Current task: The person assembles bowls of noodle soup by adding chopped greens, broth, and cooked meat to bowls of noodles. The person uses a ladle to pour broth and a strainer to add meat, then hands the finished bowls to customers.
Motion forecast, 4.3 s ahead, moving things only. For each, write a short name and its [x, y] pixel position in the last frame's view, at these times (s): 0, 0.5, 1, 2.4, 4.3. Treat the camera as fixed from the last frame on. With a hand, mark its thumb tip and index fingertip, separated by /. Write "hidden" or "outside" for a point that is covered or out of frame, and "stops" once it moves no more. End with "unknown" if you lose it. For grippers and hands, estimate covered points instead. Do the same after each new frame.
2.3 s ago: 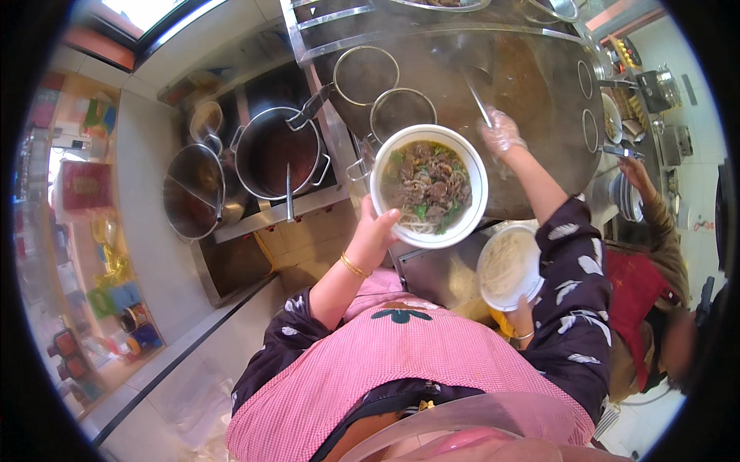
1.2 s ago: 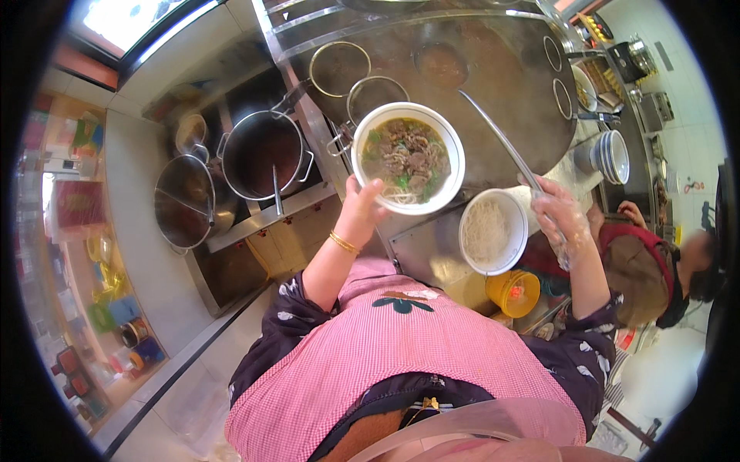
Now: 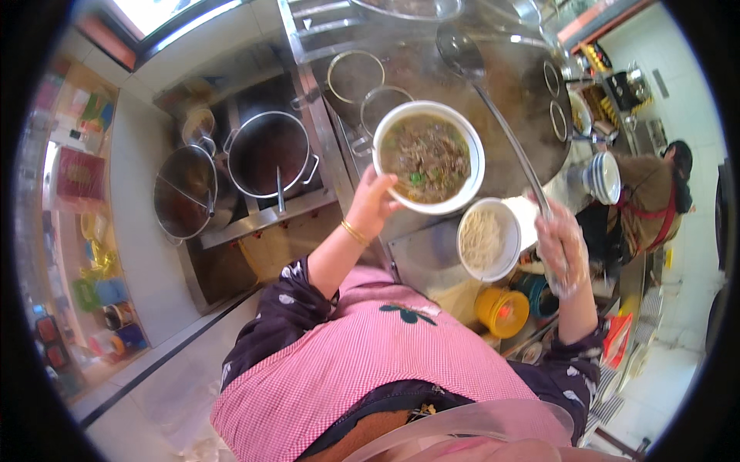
white bowl of beef noodle soup: [428, 157] [429, 210] [416, 206] [361, 280] [274, 208]
white bowl of white noodles: [489, 239] [489, 239] [498, 140] [417, 179] [433, 170]
long steel ladle: [488, 104] [457, 29] hidden hidden hidden
left hand: [393, 176]/[391, 160] [387, 230]/[384, 205] [385, 245]/[381, 231] [359, 300]/[328, 297] [460, 182]/[419, 180]
right hand: [549, 219]/[533, 195] [490, 77]/[484, 68] [488, 143]/[482, 139] [428, 154]/[415, 151] [413, 99]/[401, 89]

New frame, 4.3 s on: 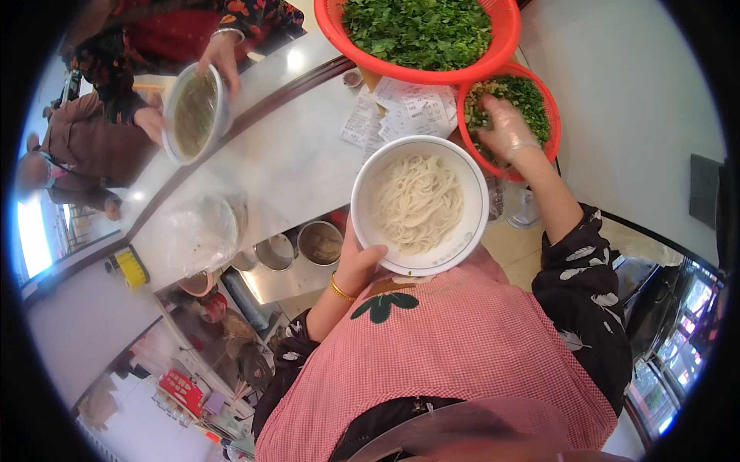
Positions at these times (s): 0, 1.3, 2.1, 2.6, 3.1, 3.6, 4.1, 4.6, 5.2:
white bowl of white noodles: [420, 206] [433, 193] [390, 235] [329, 278] [337, 265] [342, 262] [345, 263] [348, 251] [334, 312]
small metal seasoning spoon: hidden hidden hidden [415, 205] [418, 211] [388, 243] [371, 212] [389, 232] hidden
left hand: [385, 250]/[376, 199] [403, 237]/[383, 188] [363, 283]/[357, 248] [314, 322]/[308, 298] [316, 310]/[311, 282] [327, 305]/[316, 281] [332, 303]/[319, 281] [332, 305]/[317, 275] [285, 314]/[304, 288]
right hand: [486, 127]/[486, 106] [444, 8]/[438, 1] [421, 255]/[392, 240] [430, 205]/[440, 193] [426, 215]/[425, 212] [421, 251]/[414, 242] [388, 210]/[389, 210] [398, 237]/[398, 238] [294, 378]/[295, 372]

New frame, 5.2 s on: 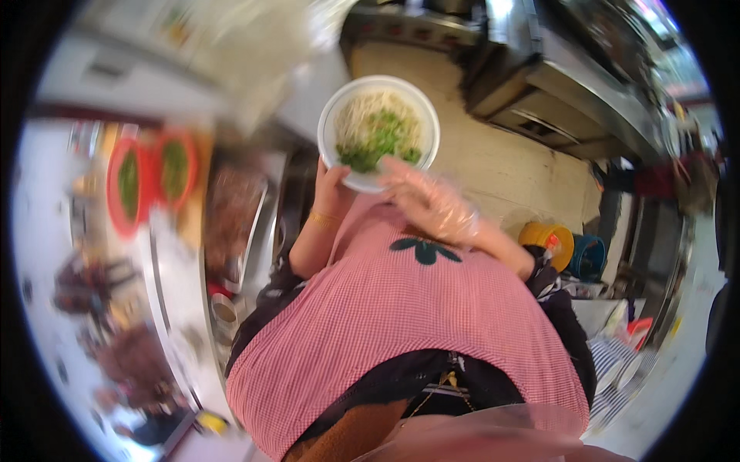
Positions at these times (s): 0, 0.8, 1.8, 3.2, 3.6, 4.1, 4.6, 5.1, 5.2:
white bowl of white noodles: [378, 134] [534, 180] [639, 104] [636, 95] [650, 95] [655, 100] [654, 97] [637, 78] [635, 78]
metal serving spoon: hidden hidden [656, 138] [652, 139] [658, 141] [673, 110] [675, 104] [657, 134] [654, 130]
left hand: [346, 174]/[344, 142] [500, 172]/[506, 155] [645, 109]/[631, 95] [640, 95]/[627, 85] [650, 93]/[641, 86] [651, 95]/[642, 88] [650, 94]/[642, 86] [637, 80]/[627, 70] [636, 79]/[625, 70]
right hand: [398, 203]/[386, 169] [615, 242]/[614, 234] [665, 148]/[664, 149] [659, 150]/[657, 153] [667, 153]/[663, 156] [688, 133]/[684, 133] [687, 133]/[685, 129] [665, 151]/[664, 151] [663, 148]/[661, 148]

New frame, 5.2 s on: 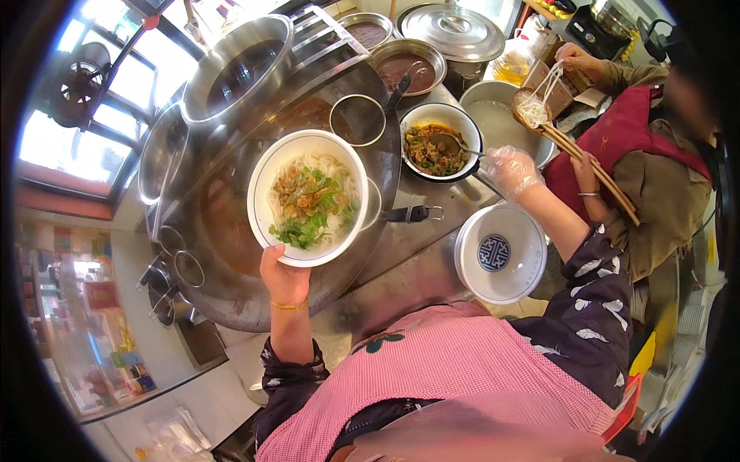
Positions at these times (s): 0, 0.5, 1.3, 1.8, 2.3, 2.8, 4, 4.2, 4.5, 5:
white bowl of white noodles: [308, 199] [309, 207] [310, 208] [318, 197] [325, 181] [349, 145] [312, 152] [317, 151] [325, 148] [333, 131]
metal serving spoon: [461, 148] [440, 153] [453, 137] [447, 142] [458, 135] [460, 92] [459, 99] [448, 95] [449, 105] [457, 97]
left hand: [280, 245]/[283, 214] [281, 254]/[282, 221] [283, 256]/[284, 223] [287, 244]/[290, 212] [291, 227]/[294, 196] [321, 182]/[321, 157] [277, 197]/[282, 168] [280, 197]/[287, 169] [288, 190]/[295, 165] [295, 171]/[303, 147]
right hand: [495, 163]/[494, 162] [471, 163]/[475, 163] [470, 138]/[477, 145] [464, 148]/[473, 147] [486, 140]/[483, 147] [513, 102]/[510, 111] [482, 111]/[483, 113] [469, 106]/[470, 110] [468, 115]/[469, 118] [484, 104]/[481, 109]

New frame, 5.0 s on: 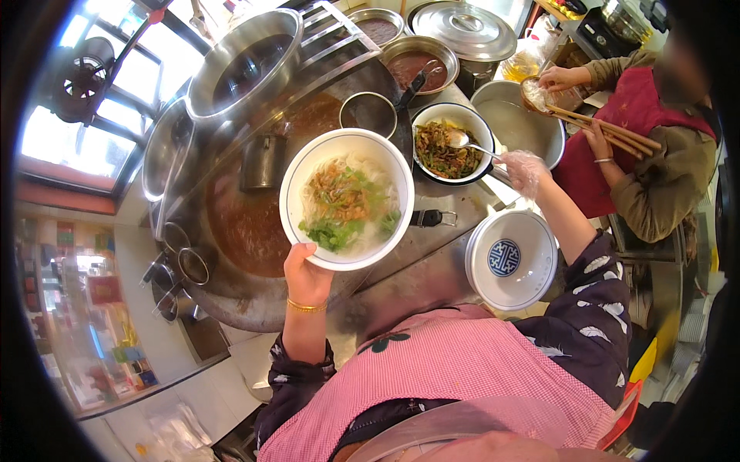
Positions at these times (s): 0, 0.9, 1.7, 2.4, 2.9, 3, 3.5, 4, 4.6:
white bowl of white noodles: [347, 199] [366, 169] [258, 388] [197, 385] [164, 353] [159, 346] [152, 336] [165, 329] [152, 288]
metal serving spoon: [473, 146] [494, 90] hidden hidden hidden hidden hidden hidden hidden
long ladle with dark scoop: hidden hidden hidden hidden [171, 258] [167, 265] [171, 264] [178, 279] [134, 279]
left hand: [311, 244]/[317, 212] [330, 216]/[338, 182] [261, 411]/[252, 387] [208, 408]/[203, 391] [169, 375]/[169, 360] [165, 370]/[166, 355] [154, 359]/[157, 345] [165, 350]/[169, 340] [154, 306]/[155, 298]
right hand: [500, 156]/[497, 160] [548, 133]/[539, 133] [380, 298]/[376, 272] [181, 314]/[185, 304] [174, 259]/[179, 256] [170, 268]/[173, 262] [178, 272]/[181, 276] [187, 294]/[190, 298] [133, 305]/[138, 301]

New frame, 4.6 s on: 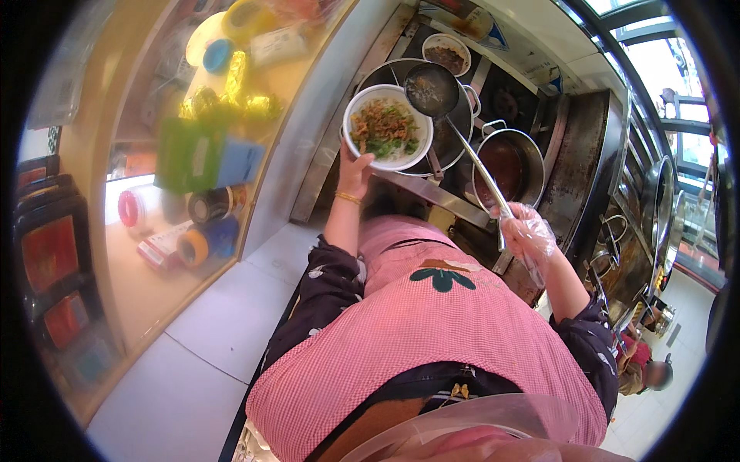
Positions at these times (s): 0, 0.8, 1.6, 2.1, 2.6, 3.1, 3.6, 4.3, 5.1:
white bowl of white noodles: [387, 127] [406, 125] [399, 112] [371, 120] [381, 116] [376, 118] [351, 128] [413, 77] [400, 159]
long ladle with dark scoop: [460, 141] [465, 127] [490, 108] [458, 134] [462, 163] [450, 152] [478, 107] [499, 75] [487, 101]
left hand: [373, 158]/[356, 133] [386, 156]/[377, 122] [380, 150]/[368, 117] [355, 168]/[333, 132] [360, 171]/[339, 132] [361, 169]/[340, 134] [344, 175]/[322, 145] [396, 115]/[374, 83] [400, 218]/[364, 183]
right hand: [503, 226]/[495, 216] [501, 223]/[495, 218] [533, 219]/[534, 197] [480, 178]/[478, 168] [454, 169]/[458, 165] [458, 171]/[453, 167] [543, 193]/[525, 174] [570, 196]/[565, 163] [487, 113]/[484, 111]

